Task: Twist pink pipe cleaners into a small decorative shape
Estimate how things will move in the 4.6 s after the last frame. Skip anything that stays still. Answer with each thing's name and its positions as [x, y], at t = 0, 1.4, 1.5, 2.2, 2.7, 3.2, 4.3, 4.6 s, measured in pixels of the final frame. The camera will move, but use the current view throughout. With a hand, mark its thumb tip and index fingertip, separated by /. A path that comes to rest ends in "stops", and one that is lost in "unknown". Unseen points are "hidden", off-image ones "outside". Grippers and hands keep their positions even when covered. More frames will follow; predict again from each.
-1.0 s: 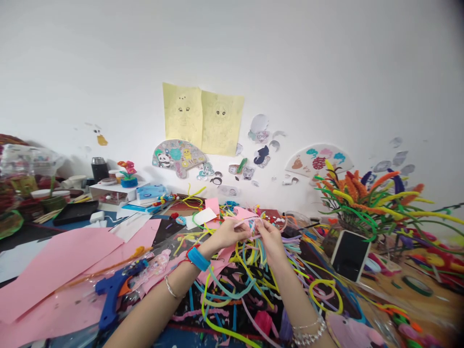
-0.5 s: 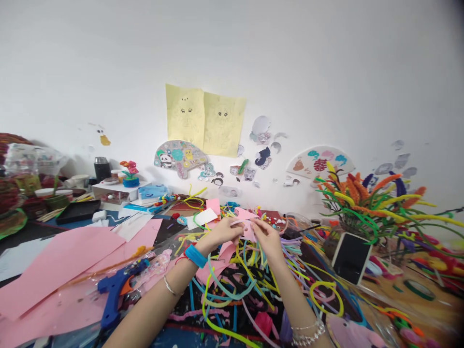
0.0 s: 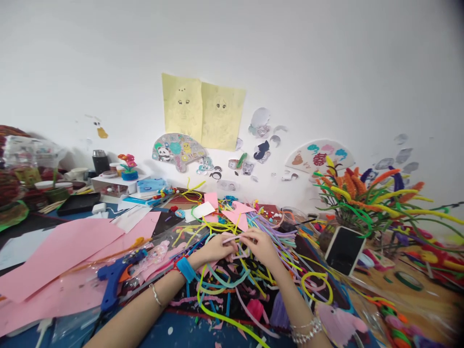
pink pipe cleaner: [234, 238] [229, 247] [229, 243] [226, 243] [231, 242] [230, 241] [231, 245] [229, 248]
left hand: [237, 249]/[239, 251] [231, 233]/[228, 236] [230, 232]/[226, 235] [222, 234]/[225, 234] [221, 227]/[222, 227] [227, 233]/[229, 236] [233, 239]/[232, 235] [229, 235]/[230, 238]
right hand: [241, 238]/[239, 238] [232, 241]/[230, 234] [230, 243]/[229, 234] [231, 244]/[229, 242] [243, 234]/[242, 236] [240, 234]/[238, 231] [238, 236]/[235, 231] [234, 241]/[232, 231]

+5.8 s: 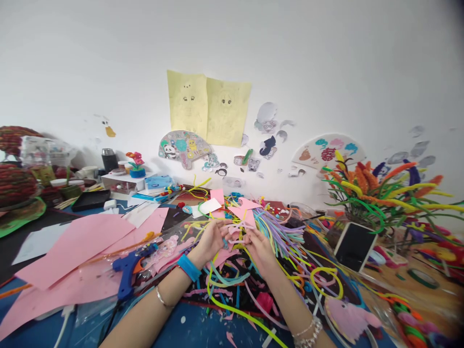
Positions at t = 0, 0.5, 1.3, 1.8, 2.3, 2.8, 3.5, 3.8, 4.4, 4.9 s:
pink pipe cleaner: [236, 233] [238, 238] [233, 242] [234, 244] [236, 246] [240, 237] [233, 240] [240, 240] [237, 237] [237, 235]
left hand: [228, 222]/[234, 225] [231, 222]/[228, 231] [223, 214]/[224, 222] [232, 227]/[232, 233] [235, 231]/[232, 241] [232, 227]/[234, 231] [229, 221]/[229, 227] [234, 225]/[234, 231] [235, 228]/[237, 226] [232, 225]/[234, 231]
right hand: [247, 231]/[244, 229] [250, 230]/[244, 226] [245, 231]/[243, 245] [235, 238]/[231, 237] [243, 233]/[242, 229] [251, 230]/[247, 225] [231, 248]/[224, 247] [232, 242]/[227, 244] [244, 235]/[236, 243] [243, 236]/[241, 235]

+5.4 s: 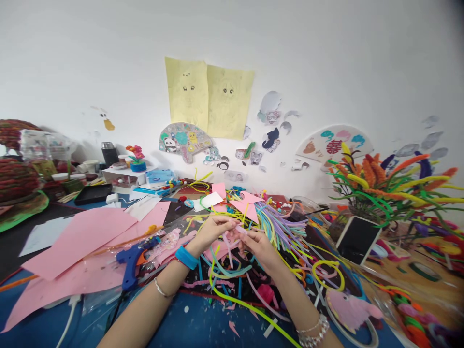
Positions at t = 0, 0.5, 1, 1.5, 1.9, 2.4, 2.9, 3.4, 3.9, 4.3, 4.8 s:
pink pipe cleaner: [236, 235] [239, 234] [240, 234] [239, 232] [239, 250] [238, 256] [236, 232] [239, 228] [239, 225] [237, 230] [237, 235]
left hand: [237, 224]/[239, 228] [238, 227]/[240, 230] [239, 222]/[237, 229] [238, 227]/[239, 228] [241, 241]/[242, 245] [239, 247]/[240, 252] [239, 225]/[239, 231] [239, 221]/[239, 224] [239, 221]/[241, 225] [238, 221]/[239, 229] [230, 215]/[226, 208]
right hand: [241, 235]/[235, 241] [251, 225]/[245, 227] [238, 237]/[236, 231] [246, 228]/[243, 228] [242, 234]/[240, 234] [241, 243]/[239, 244] [249, 231]/[243, 225] [245, 231]/[240, 228] [242, 233]/[238, 228] [241, 234]/[237, 230] [248, 227]/[243, 229]

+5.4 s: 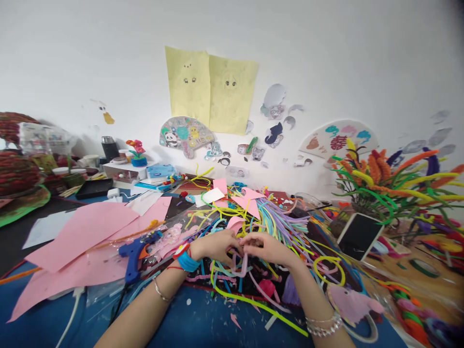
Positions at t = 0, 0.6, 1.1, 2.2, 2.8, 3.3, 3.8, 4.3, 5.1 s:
pink pipe cleaner: [240, 265] [235, 252] [242, 227] [245, 228] [246, 231] [245, 228] [246, 228] [247, 228] [238, 224]
left hand: [235, 269]/[243, 256] [238, 239]/[235, 238] [236, 219]/[235, 220] [240, 228]/[238, 231] [245, 238]/[243, 243] [243, 237]/[243, 240] [244, 237]/[243, 239] [243, 233]/[242, 237] [234, 218]/[235, 219]
right hand: [244, 248]/[241, 244] [243, 263]/[236, 239] [254, 220]/[249, 224] [251, 225]/[250, 222] [250, 225]/[253, 225] [252, 227]/[246, 219] [251, 225]/[248, 226] [254, 221]/[252, 223] [257, 230]/[245, 225]

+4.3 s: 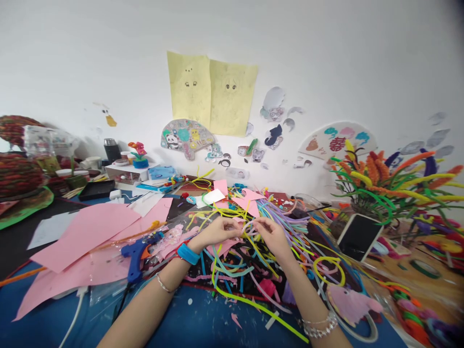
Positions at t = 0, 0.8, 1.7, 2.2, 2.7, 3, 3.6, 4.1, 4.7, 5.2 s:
pink pipe cleaner: [247, 228] [238, 224] [238, 226] [235, 223] [241, 233] [241, 234] [239, 240] [242, 235] [241, 229] [240, 223]
left hand: [244, 234]/[242, 237] [235, 219]/[236, 220] [236, 219]/[237, 221] [234, 220]/[239, 215] [241, 229]/[241, 233] [241, 239]/[241, 242] [247, 238]/[240, 250] [245, 237]/[244, 243] [245, 226]/[242, 231] [240, 216]/[240, 220]
right hand: [255, 222]/[252, 223] [257, 231]/[245, 226] [247, 232]/[241, 229] [252, 228]/[245, 224] [248, 232]/[248, 231] [248, 232]/[246, 232] [247, 236]/[243, 237] [248, 234]/[246, 235] [249, 228]/[243, 229] [246, 230]/[242, 223]

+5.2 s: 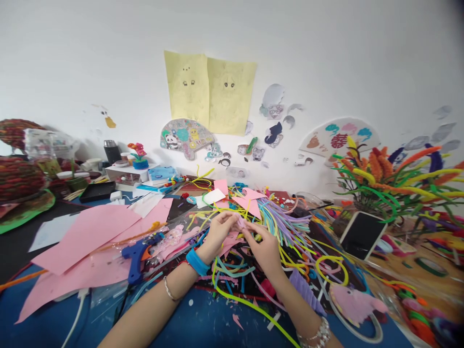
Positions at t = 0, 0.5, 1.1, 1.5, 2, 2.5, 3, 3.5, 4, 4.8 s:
pink pipe cleaner: [240, 223] [241, 223] [240, 222] [239, 222] [241, 232] [239, 240] [243, 234] [240, 237] [241, 234] [241, 231]
left hand: [240, 216]/[240, 220] [241, 216]/[242, 220] [244, 222]/[246, 227] [244, 222]/[243, 230] [243, 235]/[237, 242] [241, 246]/[235, 251] [246, 242]/[237, 248] [245, 246]/[242, 250] [243, 231]/[238, 242] [245, 228]/[241, 231]
right hand: [246, 230]/[242, 223] [246, 228]/[244, 228] [246, 231]/[247, 225] [248, 231]/[245, 232] [248, 235]/[247, 236] [249, 239]/[241, 238] [252, 237]/[246, 238] [247, 241]/[242, 236] [250, 234]/[246, 235] [249, 231]/[243, 227]

